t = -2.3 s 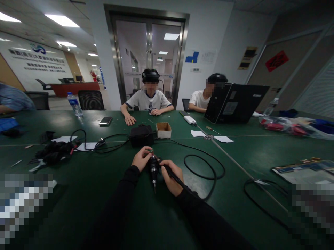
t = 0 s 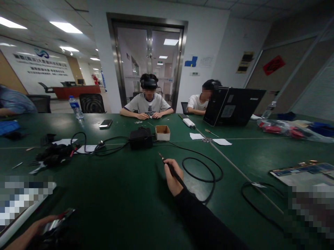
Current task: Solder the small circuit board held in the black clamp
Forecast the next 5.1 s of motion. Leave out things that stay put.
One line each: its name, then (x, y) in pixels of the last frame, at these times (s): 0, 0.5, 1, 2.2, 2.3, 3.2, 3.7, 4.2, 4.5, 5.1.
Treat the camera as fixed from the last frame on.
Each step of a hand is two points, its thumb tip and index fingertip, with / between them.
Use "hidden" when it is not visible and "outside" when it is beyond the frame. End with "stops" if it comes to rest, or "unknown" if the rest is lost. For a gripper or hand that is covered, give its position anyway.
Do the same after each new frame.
right hand: (166, 165)/(164, 164) (166, 165)/(164, 163) (166, 165)/(164, 163) (166, 165)/(164, 163) (166, 165)/(164, 163) (161, 169)/(158, 168) stops

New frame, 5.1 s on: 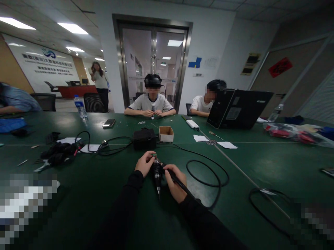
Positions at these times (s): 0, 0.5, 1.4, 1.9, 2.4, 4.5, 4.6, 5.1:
black clamp with small circuit board: (158, 173) (158, 172) (157, 173) (157, 174) (162, 170) (80, 216) (104, 204) (156, 174)
black corded soldering iron: (173, 176) (174, 176) (180, 176) (176, 172) stops
left hand: (154, 158)/(155, 154) (154, 158)/(155, 154) (170, 151)/(178, 152) unknown

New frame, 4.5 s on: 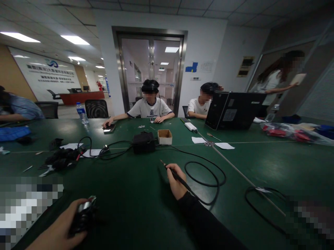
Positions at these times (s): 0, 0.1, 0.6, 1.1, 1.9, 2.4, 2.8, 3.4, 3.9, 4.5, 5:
black clamp with small circuit board: (82, 219) (105, 206) (155, 176) stops
left hand: (91, 224)/(94, 197) (106, 213)/(107, 190) (158, 178)/(155, 164) (153, 158)/(155, 163) (152, 161)/(152, 158) stops
right hand: (168, 169)/(167, 169) (168, 169)/(167, 169) (169, 169)/(167, 168) (168, 169)/(166, 169) (163, 174)/(160, 171) stops

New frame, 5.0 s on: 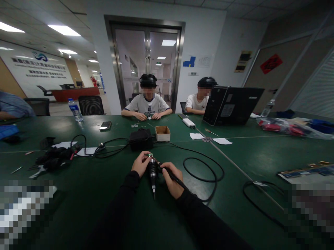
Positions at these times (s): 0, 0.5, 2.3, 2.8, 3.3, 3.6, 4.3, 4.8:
black clamp with small circuit board: (153, 172) (153, 171) hidden hidden (86, 226) (130, 193) (155, 169) (155, 170)
right hand: (163, 169)/(161, 168) (165, 168)/(163, 167) (168, 165)/(166, 164) stops

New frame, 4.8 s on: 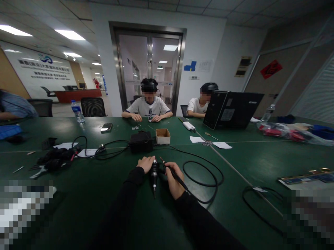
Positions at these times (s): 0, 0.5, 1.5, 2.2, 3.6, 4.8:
right hand: (167, 168)/(165, 166) (163, 171)/(160, 168) (163, 172)/(158, 170) stops

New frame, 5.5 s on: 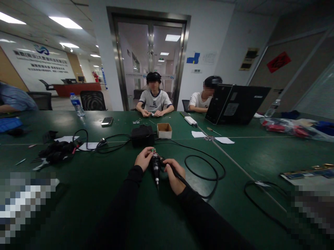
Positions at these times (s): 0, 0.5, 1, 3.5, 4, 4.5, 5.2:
black clamp with small circuit board: (156, 167) (155, 166) (158, 164) hidden hidden (145, 172) (153, 165)
left hand: (153, 153)/(154, 149) (152, 151)/(153, 152) (161, 167)/(156, 155) unknown

